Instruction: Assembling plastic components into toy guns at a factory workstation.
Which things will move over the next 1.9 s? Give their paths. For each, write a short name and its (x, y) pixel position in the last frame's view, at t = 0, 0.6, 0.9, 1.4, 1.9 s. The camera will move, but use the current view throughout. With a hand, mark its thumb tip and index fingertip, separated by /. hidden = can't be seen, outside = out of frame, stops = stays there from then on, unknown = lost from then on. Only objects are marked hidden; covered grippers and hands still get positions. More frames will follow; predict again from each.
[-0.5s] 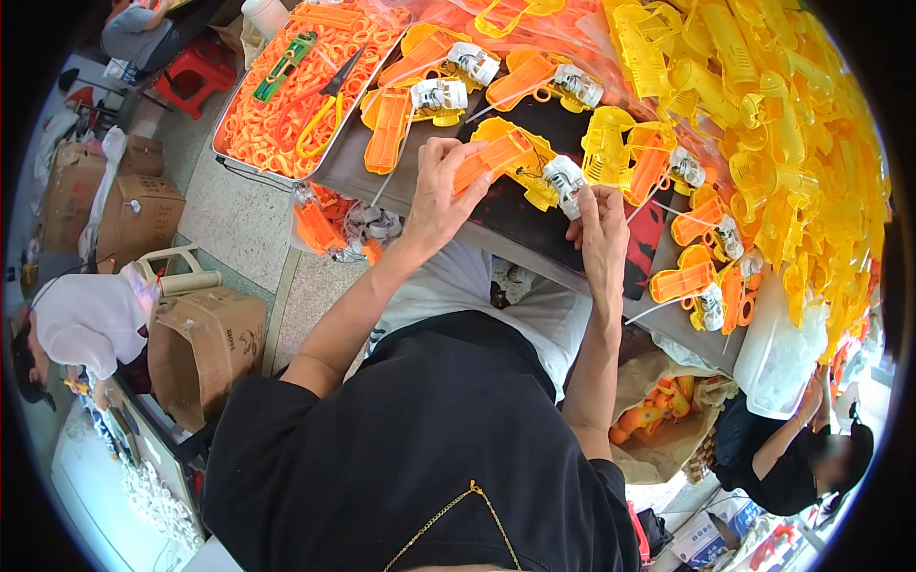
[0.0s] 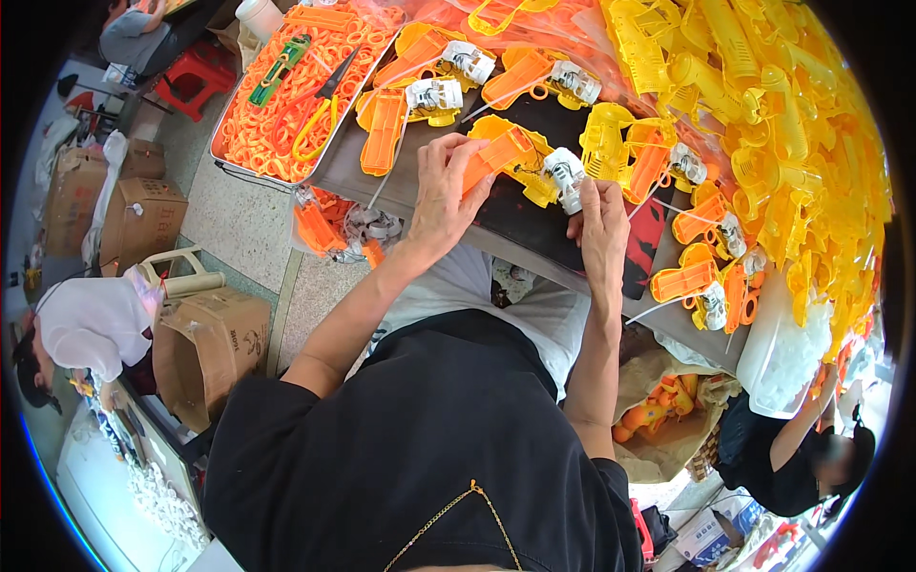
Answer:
left hand: (492, 178)/(485, 143) (487, 181)/(475, 146) (489, 185)/(476, 151) (482, 181)/(482, 146) (486, 188)/(499, 158)

